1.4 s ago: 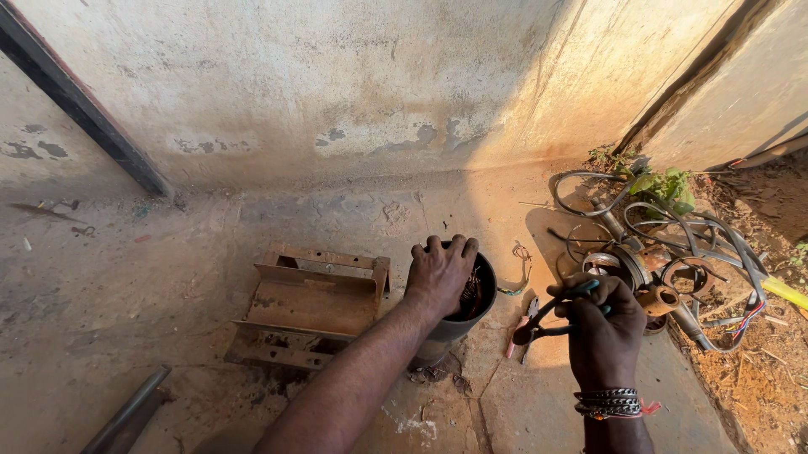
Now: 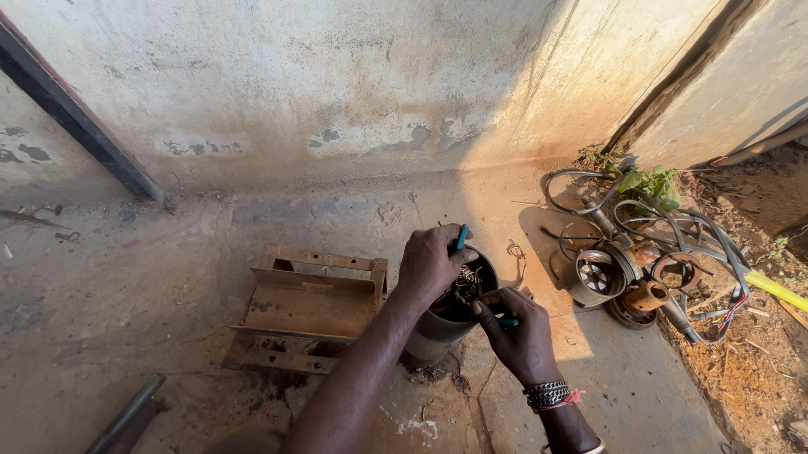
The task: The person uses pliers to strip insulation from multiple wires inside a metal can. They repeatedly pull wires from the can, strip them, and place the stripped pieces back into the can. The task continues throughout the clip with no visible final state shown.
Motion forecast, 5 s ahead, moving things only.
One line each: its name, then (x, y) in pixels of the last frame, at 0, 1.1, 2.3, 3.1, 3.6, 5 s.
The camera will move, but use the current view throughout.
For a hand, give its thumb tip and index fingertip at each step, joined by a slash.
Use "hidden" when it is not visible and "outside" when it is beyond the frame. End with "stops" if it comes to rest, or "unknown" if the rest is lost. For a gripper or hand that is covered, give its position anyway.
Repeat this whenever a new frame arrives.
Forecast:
dark cylindrical metal can with wire windings: (449, 309) (449, 309) (453, 303) (454, 311) (470, 335) (469, 337)
blue-handled pliers: (475, 288) (464, 269) (540, 244) (501, 387) stops
left hand: (479, 255)/(466, 236) (483, 269)/(449, 223) (462, 281)/(449, 229) (445, 292)/(452, 238) (425, 290)/(426, 273) (400, 302)/(424, 286)
right hand: (475, 306)/(481, 303) (456, 292)/(486, 223) (576, 219)/(599, 215) (502, 283)/(499, 270) (530, 293)/(491, 291) (514, 306)/(487, 296)

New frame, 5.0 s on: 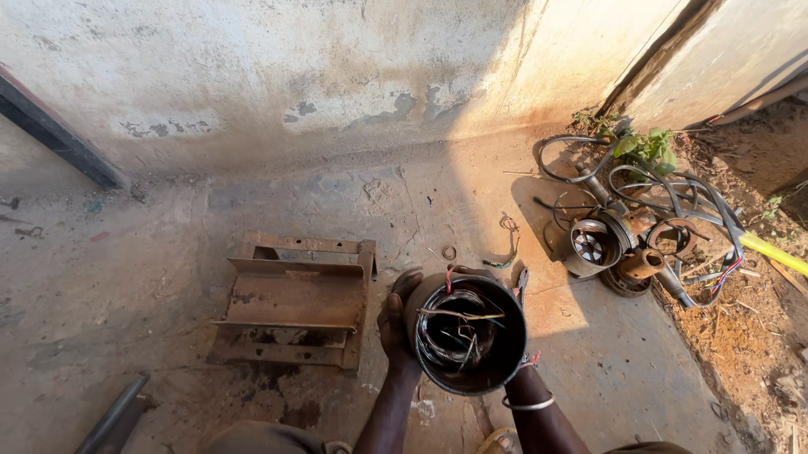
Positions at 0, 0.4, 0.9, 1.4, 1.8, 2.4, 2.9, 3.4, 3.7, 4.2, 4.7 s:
dark cylindrical metal can with wire windings: (465, 330) (452, 283) (437, 306) (444, 299) (438, 293) (431, 301) (425, 277) (447, 308) stops
left hand: (389, 302)/(415, 282) (390, 277)/(409, 259) (442, 272)/(420, 235) (440, 261)/(438, 256) (467, 376)/(461, 378) (418, 231)/(405, 244) (358, 235)/(365, 233) (444, 323)/(445, 326) (411, 319)/(417, 329) (406, 293)/(393, 271) (476, 333)/(476, 311)
right hand: (511, 293)/(482, 283) (505, 265)/(478, 254) (448, 259)/(447, 252) (521, 237)/(515, 238) (472, 269)/(470, 262) (479, 243)/(473, 252) (499, 229)/(502, 240) (452, 281)/(448, 262) (463, 286)/(458, 273) (483, 283)/(476, 276) (506, 300)/(503, 288)

